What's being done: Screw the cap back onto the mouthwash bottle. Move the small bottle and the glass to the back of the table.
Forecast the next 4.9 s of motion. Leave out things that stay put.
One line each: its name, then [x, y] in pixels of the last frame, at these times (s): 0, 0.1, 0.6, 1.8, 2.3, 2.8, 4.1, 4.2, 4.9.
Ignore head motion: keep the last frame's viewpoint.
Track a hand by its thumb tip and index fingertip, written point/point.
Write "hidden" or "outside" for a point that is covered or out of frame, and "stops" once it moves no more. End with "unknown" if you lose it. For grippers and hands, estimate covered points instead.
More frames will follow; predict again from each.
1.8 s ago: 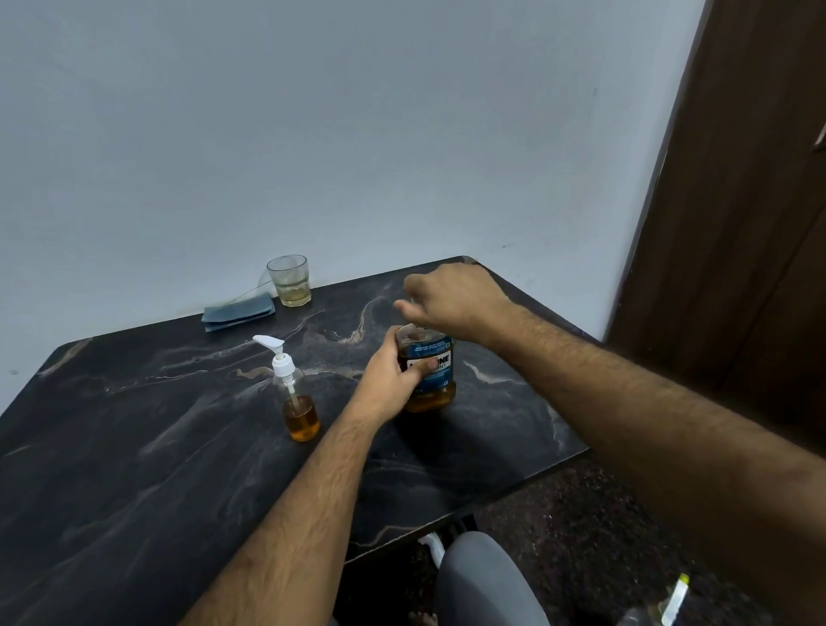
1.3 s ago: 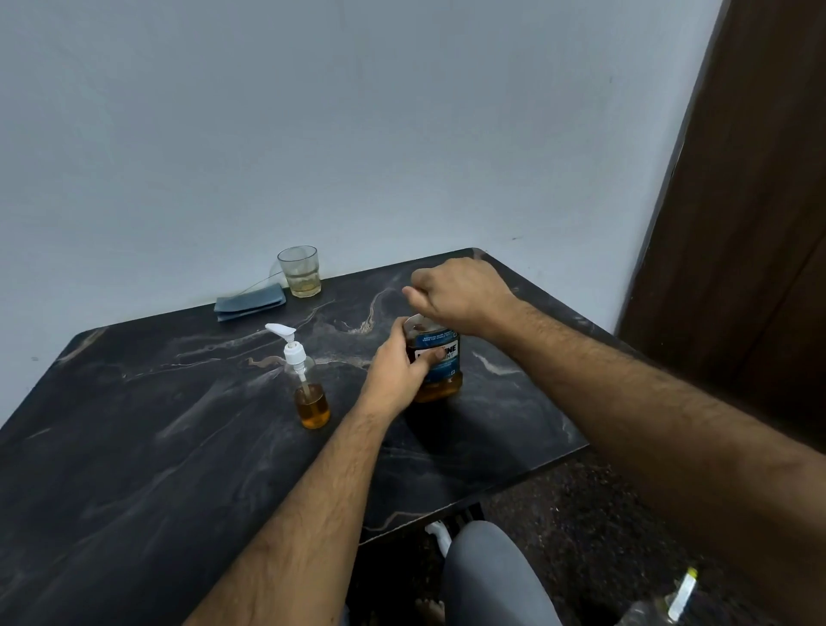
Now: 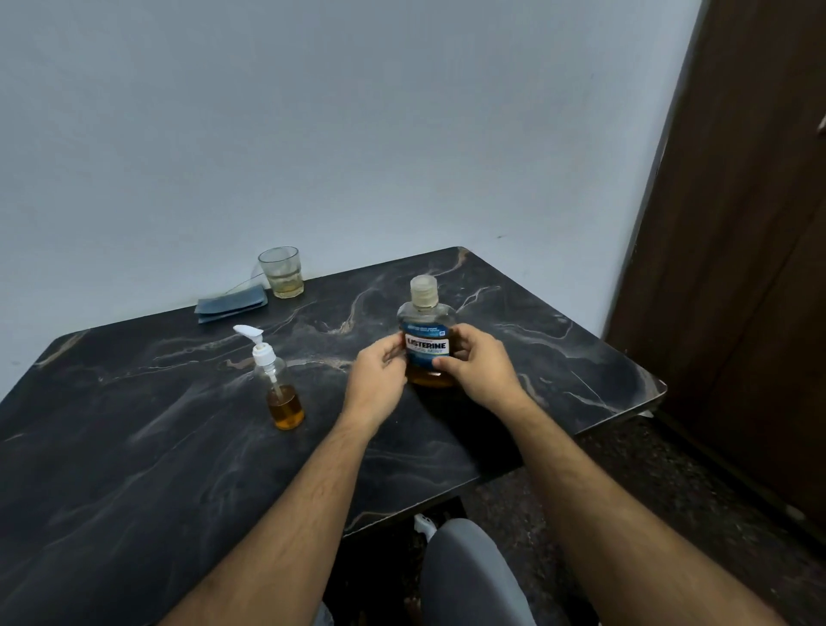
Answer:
Listerine mouthwash bottle: [427, 338] [448, 333] [487, 322] stops
translucent mouthwash cap: [423, 289] [447, 282] [488, 273] stops
small pump bottle: [277, 387] [277, 387] [277, 387] [276, 386] [318, 345] [349, 301] [351, 354] [348, 366] [336, 381]
clear drinking glass: [281, 272] [281, 272] [281, 272] [281, 272] [281, 272] [279, 267] [294, 355] [295, 370] [296, 379]
left hand: [400, 357]/[412, 331] [421, 349]/[433, 321] [465, 355]/[470, 310] [209, 402]/[214, 388] [248, 356]/[249, 345] [296, 280]/[250, 272] [316, 368]/[271, 325] [319, 385]/[274, 341] [316, 400]/[273, 355]
right hand: [431, 366]/[435, 339] [448, 358]/[454, 331] [485, 345]/[497, 325] [244, 398]/[279, 346] [294, 346]/[306, 330] [328, 297]/[338, 285] [322, 349]/[344, 261] [320, 364]/[332, 270] [302, 379]/[288, 321]

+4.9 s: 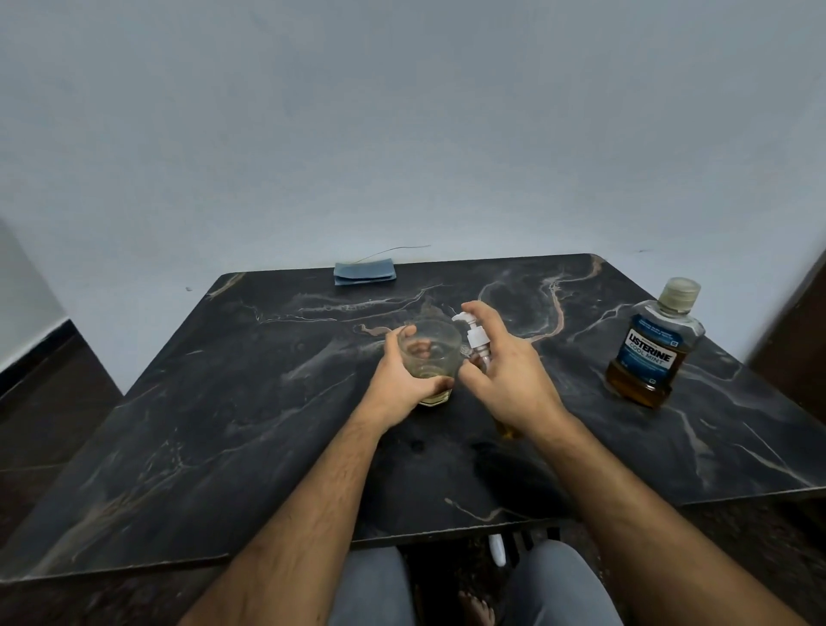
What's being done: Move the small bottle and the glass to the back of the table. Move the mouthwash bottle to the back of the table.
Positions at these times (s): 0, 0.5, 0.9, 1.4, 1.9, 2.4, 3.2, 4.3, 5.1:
small pump bottle: [490, 372] [486, 376] [485, 374] [504, 358] [517, 365] [506, 357] [475, 262] [460, 239] [461, 239]
clear drinking glass: [432, 359] [431, 360] [431, 359] [431, 360] [432, 361] [429, 356] [415, 259] [418, 247] [419, 249]
left hand: [456, 385]/[416, 331] [455, 385]/[417, 332] [457, 386]/[416, 335] [458, 388]/[417, 337] [453, 389]/[413, 334] [447, 387]/[407, 335] [432, 275]/[399, 252] [434, 261]/[397, 239] [481, 302]/[457, 279]
right hand: [460, 362]/[459, 303] [460, 366]/[456, 315] [456, 363]/[455, 305] [487, 360]/[494, 287] [497, 370]/[515, 321] [503, 382]/[509, 349] [470, 274]/[481, 256] [454, 248]/[467, 235] [503, 300]/[521, 284]

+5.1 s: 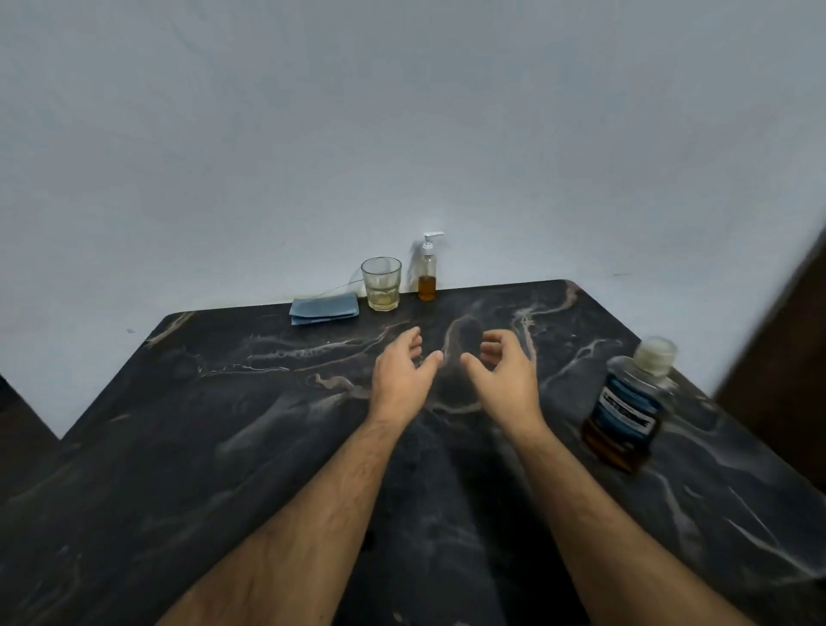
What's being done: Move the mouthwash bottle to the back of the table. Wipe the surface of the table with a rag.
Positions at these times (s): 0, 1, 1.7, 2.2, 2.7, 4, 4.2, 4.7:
Listerine mouthwash bottle: [629, 410] [622, 403] [563, 352] [498, 279] [479, 261] stops
translucent mouthwash cap: [656, 355] [651, 350] [577, 299] [504, 238] [481, 225] stops
left hand: [440, 353]/[416, 326] [589, 412]/[586, 373] [542, 361]/[534, 344] [476, 293]/[480, 275] [461, 277]/[469, 260] [293, 301]/[289, 315] [299, 308]/[288, 320] [294, 314]/[284, 308]
right hand: [463, 353]/[483, 332] [632, 435]/[658, 414] [579, 366]/[585, 342] [510, 287]/[514, 273] [488, 269]/[491, 256] [345, 302]/[358, 310] [347, 305]/[361, 311] [344, 300]/[347, 303]

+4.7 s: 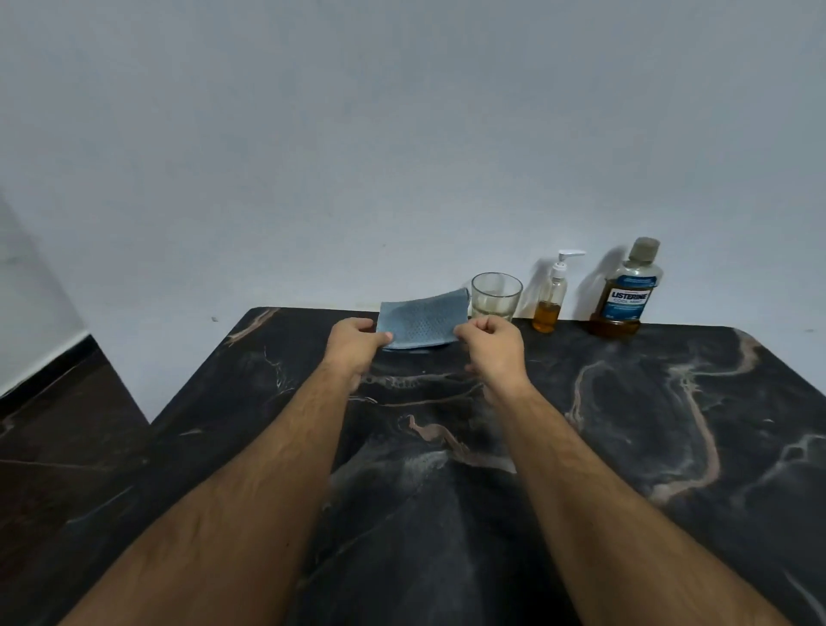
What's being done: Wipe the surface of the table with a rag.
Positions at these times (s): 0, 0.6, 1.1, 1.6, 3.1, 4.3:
folded blue rag: [422, 320] [546, 540] outside outside [428, 600] outside
left hand: [392, 336]/[380, 325] [465, 562]/[477, 528] [310, 621]/[315, 578] [311, 610]/[296, 549] outside/[254, 542] [220, 599]/[223, 545]
right hand: [458, 330]/[463, 336] [576, 560]/[573, 533] outside outside outside/[405, 573] outside

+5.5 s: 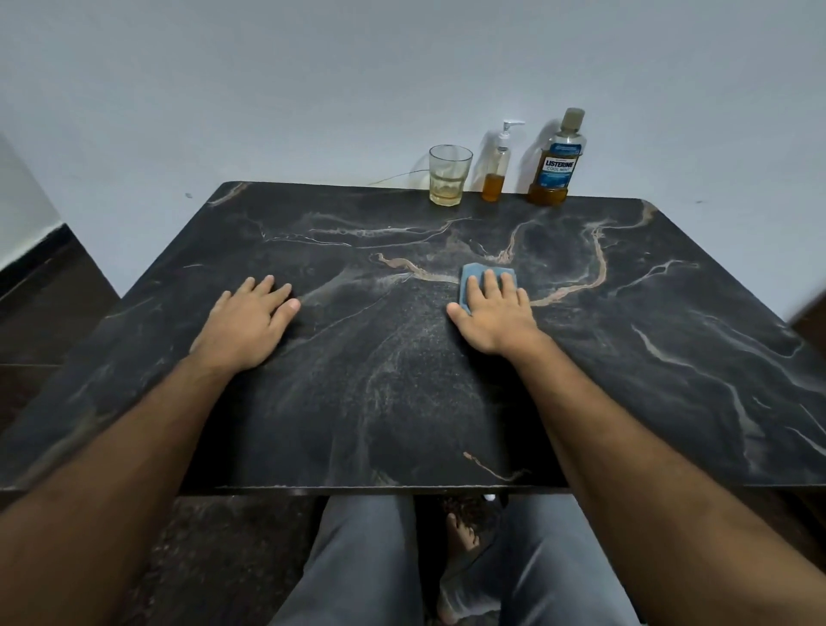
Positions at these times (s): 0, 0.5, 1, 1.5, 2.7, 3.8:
folded blue rag: [488, 289] [360, 316] [328, 386] [497, 423] [524, 316] [410, 232]
left hand: [291, 300]/[285, 283] [282, 293]/[282, 282] [276, 305]/[278, 297] [290, 325]/[281, 307] [482, 276]/[494, 289] [379, 239]/[364, 222]
right hand: [450, 302]/[474, 275] [319, 341]/[344, 299] [293, 432]/[307, 371] [475, 472]/[472, 396] [567, 264]/[532, 294] [443, 248]/[446, 236]

